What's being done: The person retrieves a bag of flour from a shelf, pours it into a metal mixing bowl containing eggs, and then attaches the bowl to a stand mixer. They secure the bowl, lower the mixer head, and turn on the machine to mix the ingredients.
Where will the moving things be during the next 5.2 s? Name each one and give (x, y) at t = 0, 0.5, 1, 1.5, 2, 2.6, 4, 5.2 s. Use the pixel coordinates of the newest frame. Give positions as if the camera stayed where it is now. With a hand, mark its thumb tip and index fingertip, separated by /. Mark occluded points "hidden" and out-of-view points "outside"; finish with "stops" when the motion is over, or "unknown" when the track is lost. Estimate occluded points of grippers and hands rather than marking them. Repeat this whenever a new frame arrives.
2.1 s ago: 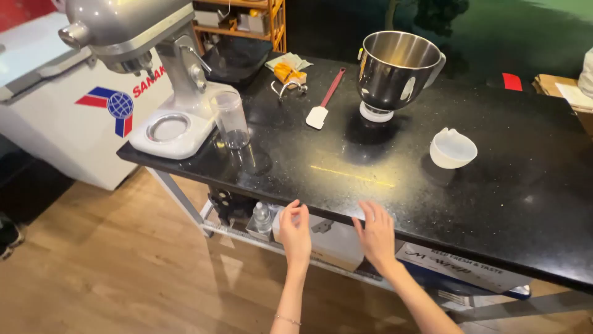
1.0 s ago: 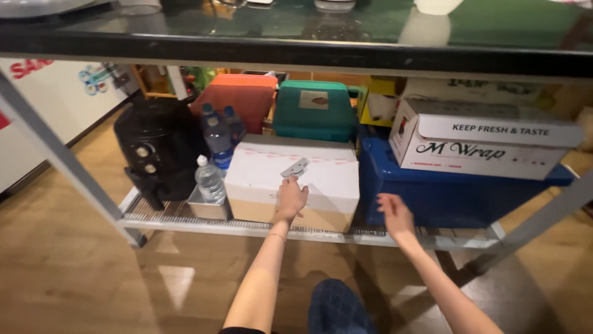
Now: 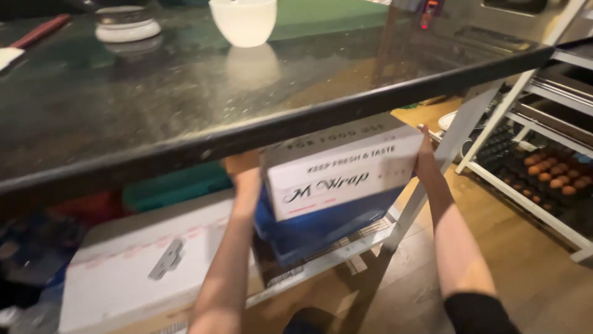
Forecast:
white M Wrap box: (341, 167) (371, 197) (365, 150) (362, 144) stops
roll of plastic wrap: (209, 173) (94, 215) (29, 236) (113, 221) (194, 163) (185, 168) stops
grey-white bag clip: (167, 259) (167, 259) (167, 259) (167, 259) (178, 240) outside outside (222, 230)
Puratos flour bag: hidden hidden hidden hidden hidden (182, 256) hidden (334, 316)
left hand: (236, 140)/(224, 141) (34, 250)/(19, 251) (37, 254)/(33, 265) (176, 258)/(183, 251) (192, 245)/(177, 234) outside outside/(135, 332) (233, 232)/(204, 218)
right hand: (425, 124)/(408, 132) (486, 209)/(468, 196) (355, 227)/(351, 221) (139, 228)/(160, 215) (191, 176)/(207, 142) (197, 245)/(198, 226) unknown

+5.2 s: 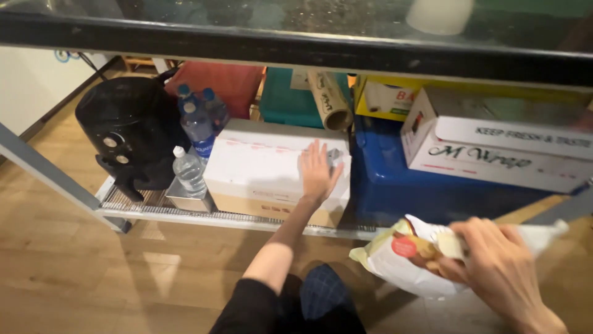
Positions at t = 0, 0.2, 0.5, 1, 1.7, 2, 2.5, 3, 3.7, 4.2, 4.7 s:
grey-white bag clip: (334, 159) (329, 155) (323, 149) (323, 149) hidden hidden hidden hidden hidden hidden hidden
Puratos flour bag: (431, 255) (417, 241) (408, 196) outside outside outside outside outside outside outside outside
cream bag clip: (451, 245) (435, 227) (433, 177) outside outside outside outside outside stops
left hand: (343, 164)/(326, 142) (343, 146)/(338, 128) (328, 69)/(344, 19) (354, 102)/(336, 52) outside outside outside outside outside outside outside
right hand: (428, 257)/(457, 234) (427, 236)/(442, 216) (412, 196)/(435, 172) outside outside outside outside outside outside outside outside

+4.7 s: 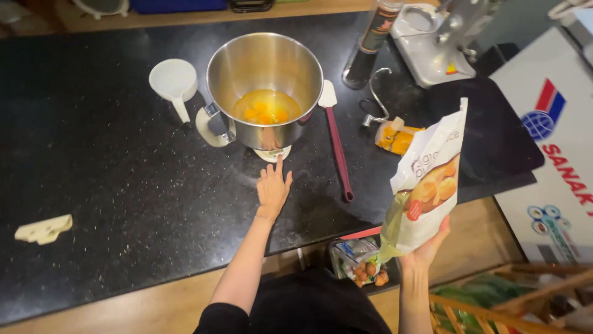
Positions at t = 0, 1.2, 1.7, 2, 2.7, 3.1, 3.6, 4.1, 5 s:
Puratos flour bag: (424, 186) (326, 24) (309, 22) (293, 27) (290, 39) (288, 38) (283, 45) (275, 30) (290, 50)
left hand: (290, 174)/(279, 156) (264, 43)/(255, 54) outside/(255, 8) (215, 8)/(227, 7) (250, 11)/(258, 24) (255, 19)/(274, 28) (243, 36)/(253, 42) (237, 44)/(253, 48) (224, 37)/(242, 50)
right hand: (443, 212)/(424, 195) (349, 8)/outside outside outside outside outside outside outside outside

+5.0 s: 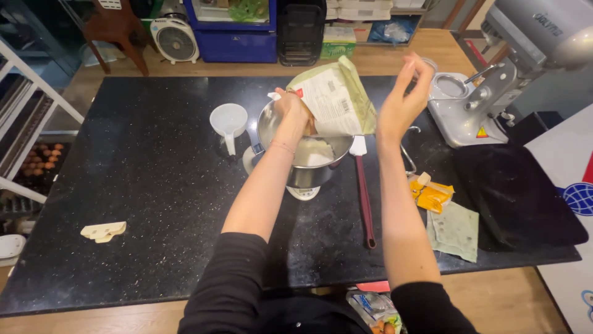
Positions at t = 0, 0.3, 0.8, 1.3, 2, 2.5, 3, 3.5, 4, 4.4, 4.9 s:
Puratos flour bag: (332, 100) (325, 96) (349, 85) (345, 98) (350, 92) (353, 92) (342, 89) (344, 92) (346, 86) (343, 83) (336, 84)
left hand: (279, 87)/(291, 97) (285, 96)/(291, 104) (291, 96)/(296, 99) (277, 114)/(282, 99) (291, 121)/(279, 112) (292, 126)/(274, 130) (299, 107)/(283, 77) (310, 104)/(288, 79) (310, 77)/(304, 93) (297, 83)/(302, 92) (295, 89)/(303, 99)
right hand: (409, 64)/(402, 60) (362, 92)/(393, 81) (375, 72)/(383, 69) (379, 79)/(388, 77) (389, 73)/(395, 73) (390, 77)/(394, 77) (395, 74)/(383, 69) (392, 80)/(379, 82) (391, 78)/(379, 80) (371, 77)/(355, 88) (360, 75)/(352, 84)

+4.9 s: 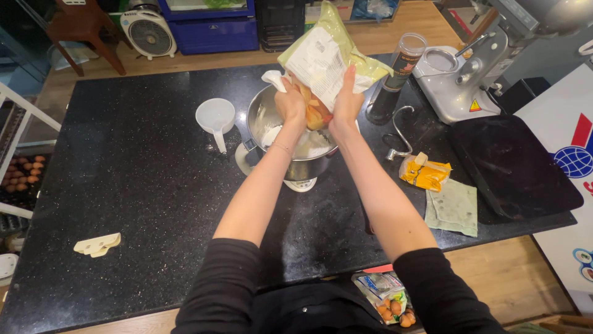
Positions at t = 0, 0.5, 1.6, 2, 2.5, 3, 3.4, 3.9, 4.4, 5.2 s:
Puratos flour bag: (324, 70) (333, 69) (331, 65) (327, 65) (325, 73) (322, 70) (327, 65) (348, 69) (354, 68) (352, 72)
left hand: (282, 78)/(292, 89) (282, 65)/(290, 66) (268, 63)/(280, 72) (264, 58)/(270, 73) (264, 58)/(283, 60) (253, 62)/(270, 62) (277, 61)/(287, 63) (208, 60)/(228, 64) (256, 130)/(264, 145) (258, 133)/(277, 142)
right hand: (349, 59)/(342, 69) (388, 71)/(368, 63) (387, 66)/(368, 55) (383, 62)/(362, 49) (382, 70)/(364, 57) (380, 67)/(362, 56) (385, 72)/(369, 65) (396, 87)/(377, 70) (393, 96)/(375, 92) (392, 96)/(372, 93)

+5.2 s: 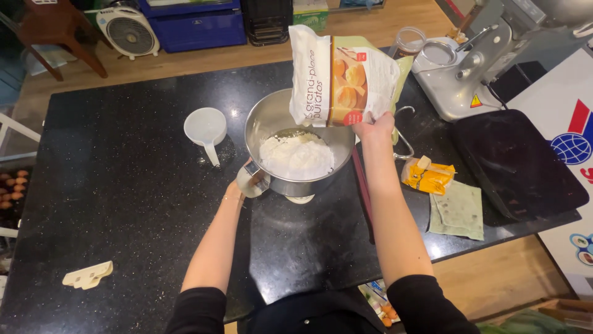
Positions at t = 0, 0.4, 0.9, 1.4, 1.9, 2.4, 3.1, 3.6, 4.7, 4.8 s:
Puratos flour bag: (347, 82) (343, 80) (348, 74) (350, 81) (348, 74) (368, 83) (374, 83) (380, 71) (381, 104) (379, 103)
left hand: (250, 147)/(270, 157) (251, 152)/(270, 157) (233, 124)/(239, 134) (283, 79)/(297, 81) (270, 74)/(281, 69) (314, 70)/(321, 78) (316, 68)/(319, 63) (309, 67)/(310, 64) (331, 69)/(326, 72) (333, 71)/(326, 75)
right hand: (392, 107)/(370, 103) (388, 103)/(366, 102) (404, 89)/(375, 84) (407, 90)/(388, 77) (423, 88)/(400, 74) (420, 106)/(403, 84) (423, 99)/(406, 86) (425, 87)/(412, 72) (417, 106)/(401, 108) (415, 109)/(399, 110)

